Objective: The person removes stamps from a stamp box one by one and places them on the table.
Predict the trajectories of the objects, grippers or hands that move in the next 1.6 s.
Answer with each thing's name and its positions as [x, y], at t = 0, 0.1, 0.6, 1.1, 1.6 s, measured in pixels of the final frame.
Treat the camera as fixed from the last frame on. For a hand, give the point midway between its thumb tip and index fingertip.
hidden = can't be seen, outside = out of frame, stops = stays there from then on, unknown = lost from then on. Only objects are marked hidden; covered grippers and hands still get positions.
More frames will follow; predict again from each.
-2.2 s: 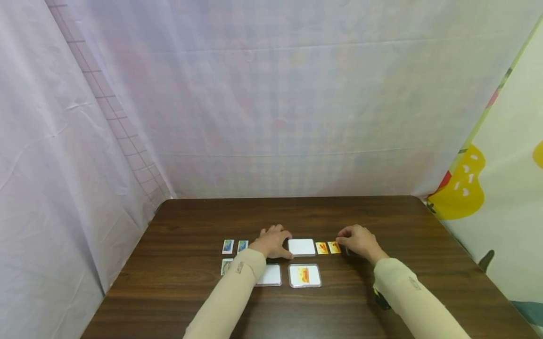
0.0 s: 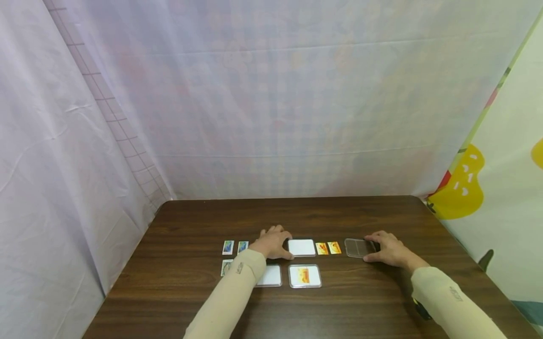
clear plastic box lid: [360, 248] [360, 248] [359, 247] [354, 241] [342, 232]
left hand: [300, 246] [300, 246] [300, 245] [298, 238] [297, 220]
right hand: [370, 247] [369, 247] [368, 246] [363, 239] [351, 232]

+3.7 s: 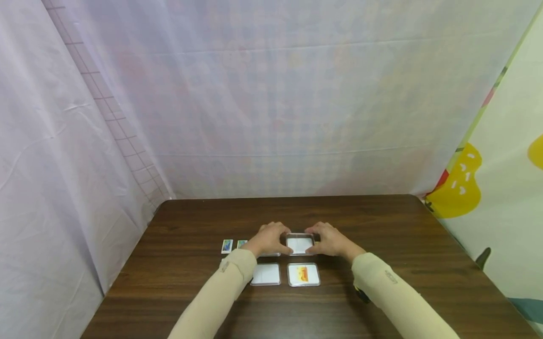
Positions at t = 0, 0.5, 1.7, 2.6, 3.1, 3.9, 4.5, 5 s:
left hand: [299, 241] [299, 243] [299, 243] [299, 242] [297, 241] [298, 244] [298, 252] [300, 267]
right hand: [313, 240] [312, 242] [312, 244] [313, 243] [315, 242] [321, 245] [321, 257] [319, 267]

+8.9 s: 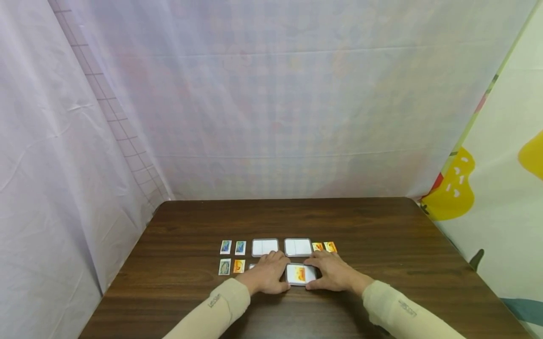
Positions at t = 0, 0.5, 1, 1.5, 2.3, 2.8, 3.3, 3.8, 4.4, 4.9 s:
clear plastic box lid: [301, 274] [301, 273] [302, 274] [302, 274] [301, 273] [303, 273] [310, 272] [324, 271] [343, 271] [362, 271]
right hand: [312, 271] [312, 270] [312, 270] [311, 271] [311, 271] [313, 270] [320, 268] [334, 267] [351, 268] [371, 268]

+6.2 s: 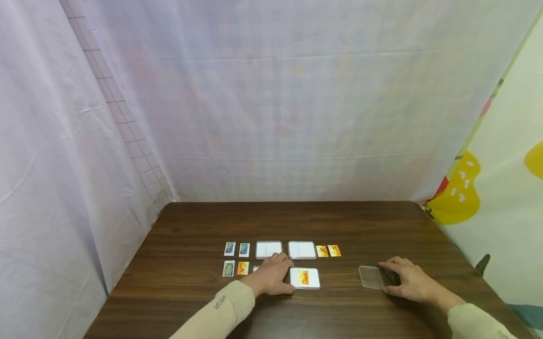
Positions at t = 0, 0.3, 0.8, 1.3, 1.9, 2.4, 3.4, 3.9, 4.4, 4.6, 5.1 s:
yellow and orange stamp: [304, 278] [304, 278] [304, 278] [304, 278] [304, 278] [304, 277] [304, 274] [305, 272] [305, 270] [307, 268] [315, 265]
right hand: [384, 274] [381, 267] [364, 248] [343, 246] [324, 253] [316, 264] [315, 268] [315, 266] [318, 263] [319, 261] [328, 257]

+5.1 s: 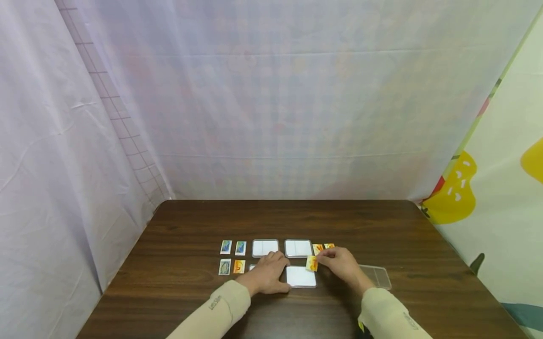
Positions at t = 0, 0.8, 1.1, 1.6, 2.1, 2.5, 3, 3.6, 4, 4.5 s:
yellow and orange stamp: [311, 264] [325, 271] stops
right hand: [324, 256] [336, 263] [335, 264] [336, 261] [338, 259] [347, 260] [364, 262] [377, 268] [380, 271] [380, 273]

